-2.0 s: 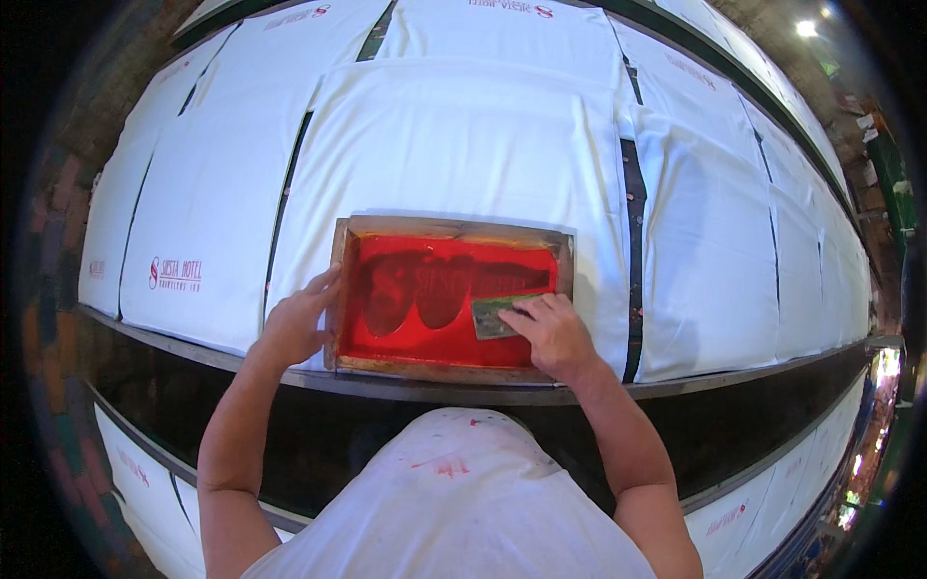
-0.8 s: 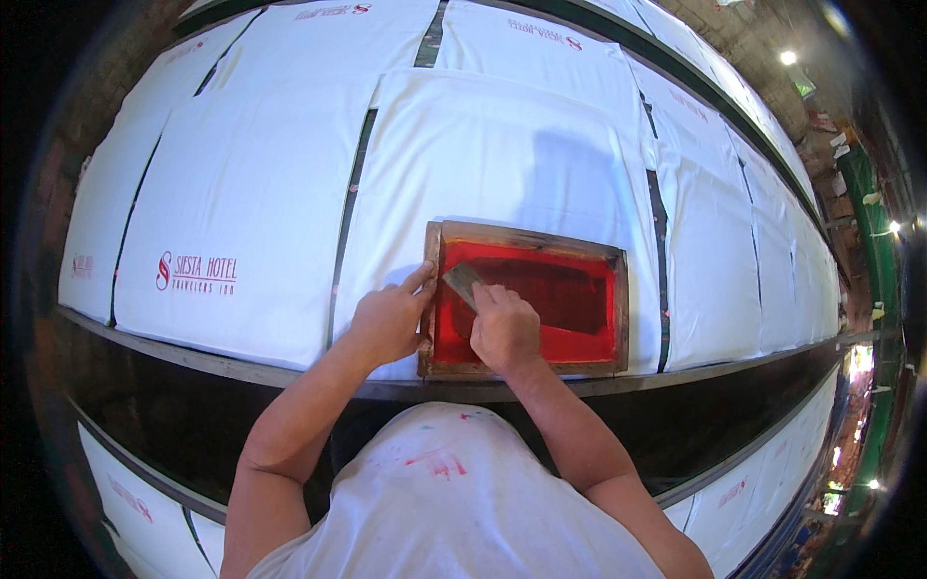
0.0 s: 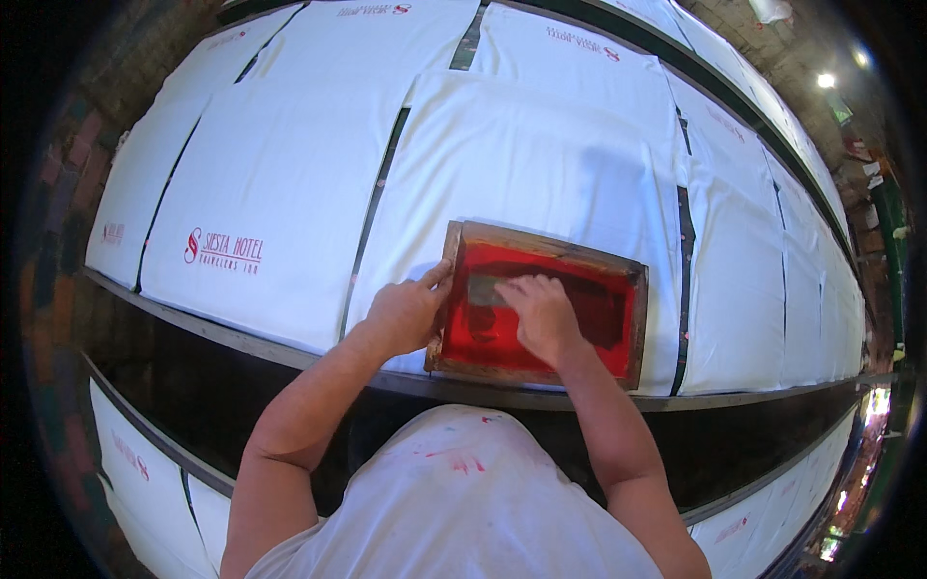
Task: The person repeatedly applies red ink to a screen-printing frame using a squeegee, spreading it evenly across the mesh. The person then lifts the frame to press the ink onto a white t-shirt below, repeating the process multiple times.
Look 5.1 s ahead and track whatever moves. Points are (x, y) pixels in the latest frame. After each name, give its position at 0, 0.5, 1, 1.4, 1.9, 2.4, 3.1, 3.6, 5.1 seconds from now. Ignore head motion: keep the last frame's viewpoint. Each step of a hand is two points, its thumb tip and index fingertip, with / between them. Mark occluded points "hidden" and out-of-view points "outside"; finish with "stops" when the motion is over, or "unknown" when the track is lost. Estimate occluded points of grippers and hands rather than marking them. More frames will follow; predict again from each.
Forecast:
green squeegee: (498, 291) (504, 266) (520, 339) (541, 330) (594, 281) (587, 346) (505, 275) (503, 312) (590, 351)
left hand: (431, 333)/(448, 283) (429, 332)/(449, 280) (429, 334)/(449, 283) (424, 334)/(443, 288) (415, 339)/(443, 286) (418, 333)/(445, 286) (432, 336)/(419, 338) (440, 337)/(427, 339) (407, 343)/(401, 328)
right hand: (521, 309)/(501, 287) (529, 280)/(506, 261) (551, 344)/(527, 327) (568, 343)/(543, 324) (620, 295)/(598, 275) (608, 358)/(589, 341) (534, 289)/(508, 269) (537, 321)/(513, 307) (609, 362)/(592, 346)

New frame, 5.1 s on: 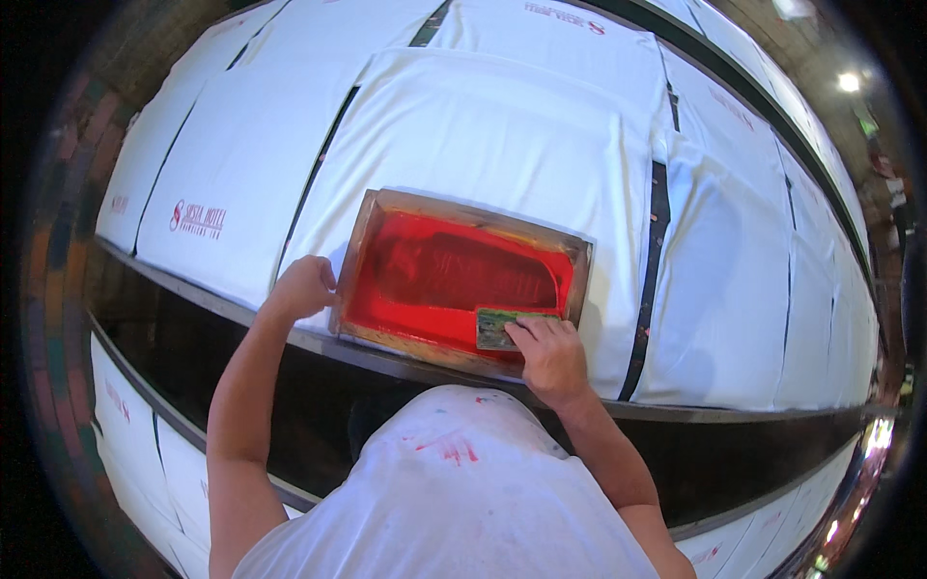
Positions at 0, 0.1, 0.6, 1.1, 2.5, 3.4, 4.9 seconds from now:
green squeegee: (511, 330) (514, 332) (455, 234) (450, 321) (525, 274) (481, 276) (435, 264)
left hand: (333, 301)/(327, 286) (336, 301)/(339, 249) (354, 286)/(372, 245) (357, 280)/(371, 249) (343, 287)/(365, 254) (348, 291)/(372, 243) (336, 288)/(332, 278)
right hand: (533, 346)/(513, 325) (529, 347)/(510, 326) (446, 244)/(423, 225) (435, 320)/(412, 298) (543, 291)/(521, 271) (483, 286)/(459, 266) (450, 261)/(425, 264)

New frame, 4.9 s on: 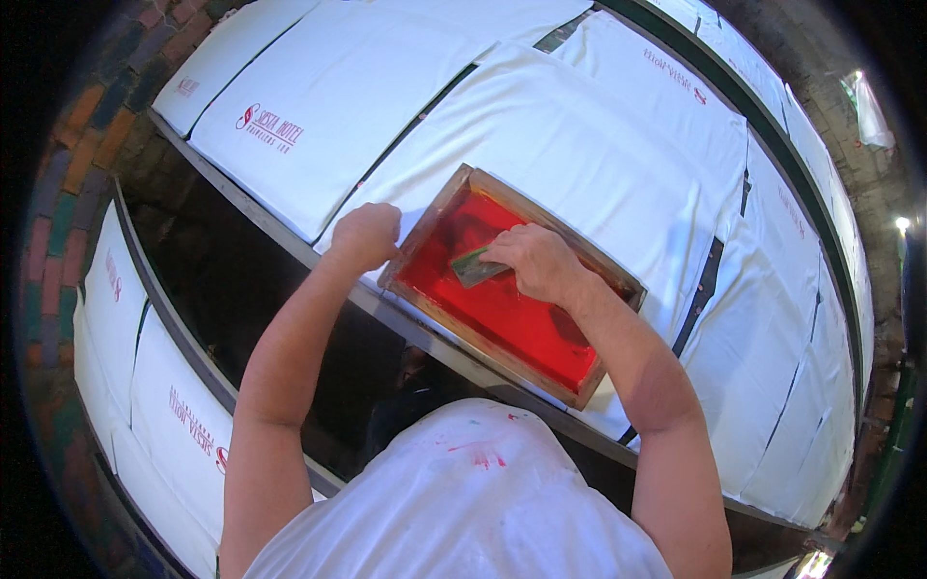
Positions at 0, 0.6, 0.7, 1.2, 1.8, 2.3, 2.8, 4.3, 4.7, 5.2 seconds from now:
wooden screen-printing frame: (511, 284) (513, 285) (515, 286) (520, 284) (522, 285) (557, 298) (670, 405) (782, 410) (722, 429) (717, 430)
green squeegee: (482, 263) (550, 324) (545, 333) (536, 357) (735, 484) stops
left hand: (391, 251)/(390, 240) (387, 256)/(382, 238) (387, 256)/(385, 239) (409, 255)/(421, 226) (416, 251)/(423, 240) (433, 261)/(432, 266) (590, 392)/(600, 396) (732, 384)/(737, 386) (673, 421)/(677, 421) (666, 419)/(670, 419)
right hand: (515, 265)/(491, 260) (586, 338)/(565, 324) (579, 353)/(562, 332) (536, 384)/(542, 355) (581, 381)/(601, 367) (611, 415)/(628, 396) (700, 490)/(704, 473) (786, 467)/(793, 453) (733, 480)/(736, 470) (728, 478)/(731, 468)

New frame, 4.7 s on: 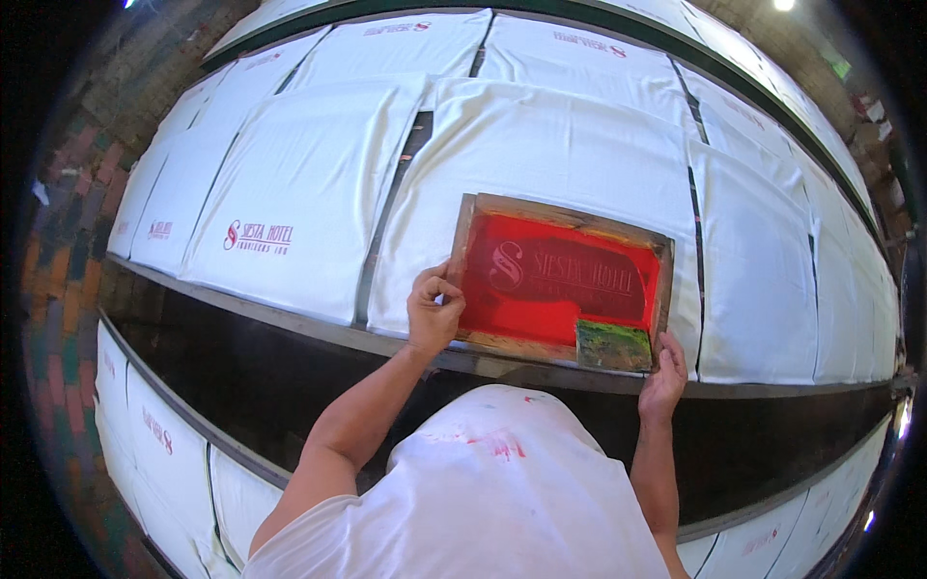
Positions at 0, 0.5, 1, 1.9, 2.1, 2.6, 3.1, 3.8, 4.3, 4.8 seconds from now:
green squeegee: (614, 346) (614, 346) (614, 346) (601, 330) (595, 316) (512, 318) (502, 253) (515, 304) (568, 267) (602, 271)
left hand: (458, 297)/(456, 293) (448, 298)/(444, 295) (446, 299)/(442, 297) (444, 291)/(457, 252) (447, 300)/(461, 256) (449, 305)/(463, 258) (449, 296)/(461, 257) (447, 289)/(458, 263) (445, 301)/(457, 262) (440, 305)/(456, 268)
right hand: (663, 351)/(661, 334) (648, 350)/(646, 334) (648, 348)/(645, 332) (620, 347)/(607, 327) (621, 334)/(603, 313) (537, 343)/(520, 320) (531, 270)/(511, 251) (542, 321)/(522, 306) (590, 287)/(571, 270) (623, 286)/(603, 272)

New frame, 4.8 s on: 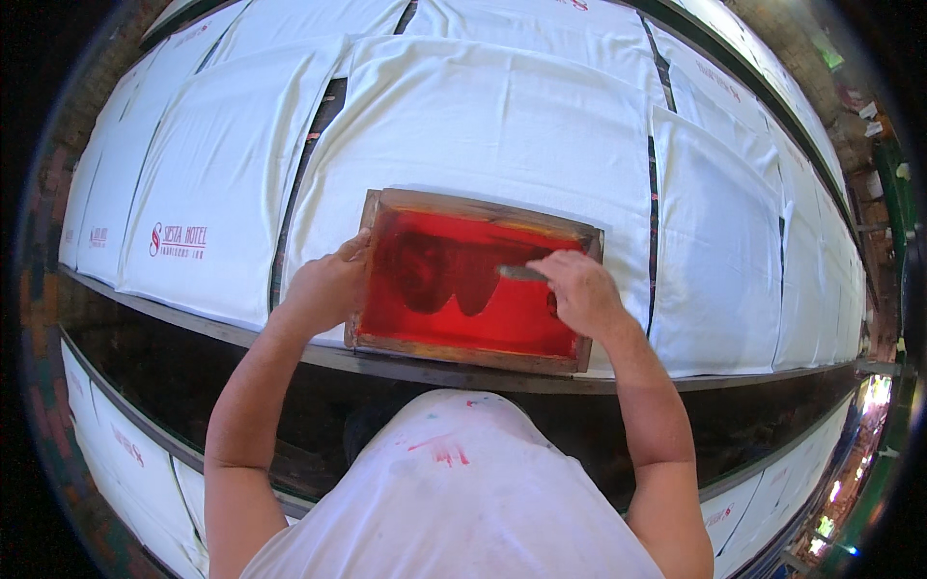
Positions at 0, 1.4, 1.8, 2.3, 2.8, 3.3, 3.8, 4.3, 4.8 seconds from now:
green squeegee: (527, 274) (566, 269) (462, 250) (429, 318) (434, 252) (464, 285) (482, 329) (529, 261) (516, 338)
right hand: (556, 283)/(533, 266) (550, 286)/(562, 279) (451, 273)/(462, 252) (438, 331)/(417, 311) (451, 268)/(427, 247) (490, 295)/(464, 279) (506, 338)/(483, 321) (558, 274)/(535, 255) (539, 351)/(519, 331)

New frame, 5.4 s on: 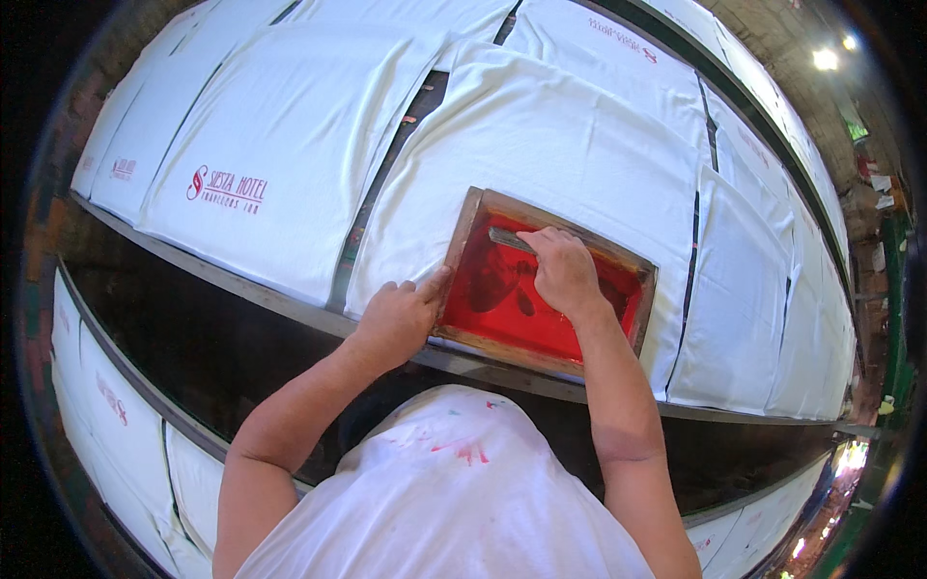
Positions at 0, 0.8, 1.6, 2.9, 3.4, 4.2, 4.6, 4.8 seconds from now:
green squeegee: (516, 240) (506, 260) (545, 331) (581, 334) (511, 251) (516, 235) (513, 279) (544, 290)
left hand: (419, 318)/(434, 296) (416, 321)/(431, 297) (436, 347)/(435, 294) (422, 344)/(431, 294) (412, 329)/(432, 298) (412, 327)/(430, 295) (414, 327)/(432, 290) (416, 337)/(430, 283)
right hand: (540, 260)/(521, 240) (533, 281)/(512, 258) (571, 341)/(550, 320) (599, 344)/(584, 328) (538, 271)/(518, 249) (542, 250)/(522, 232) (538, 278)/(518, 277) (567, 291)/(547, 294)

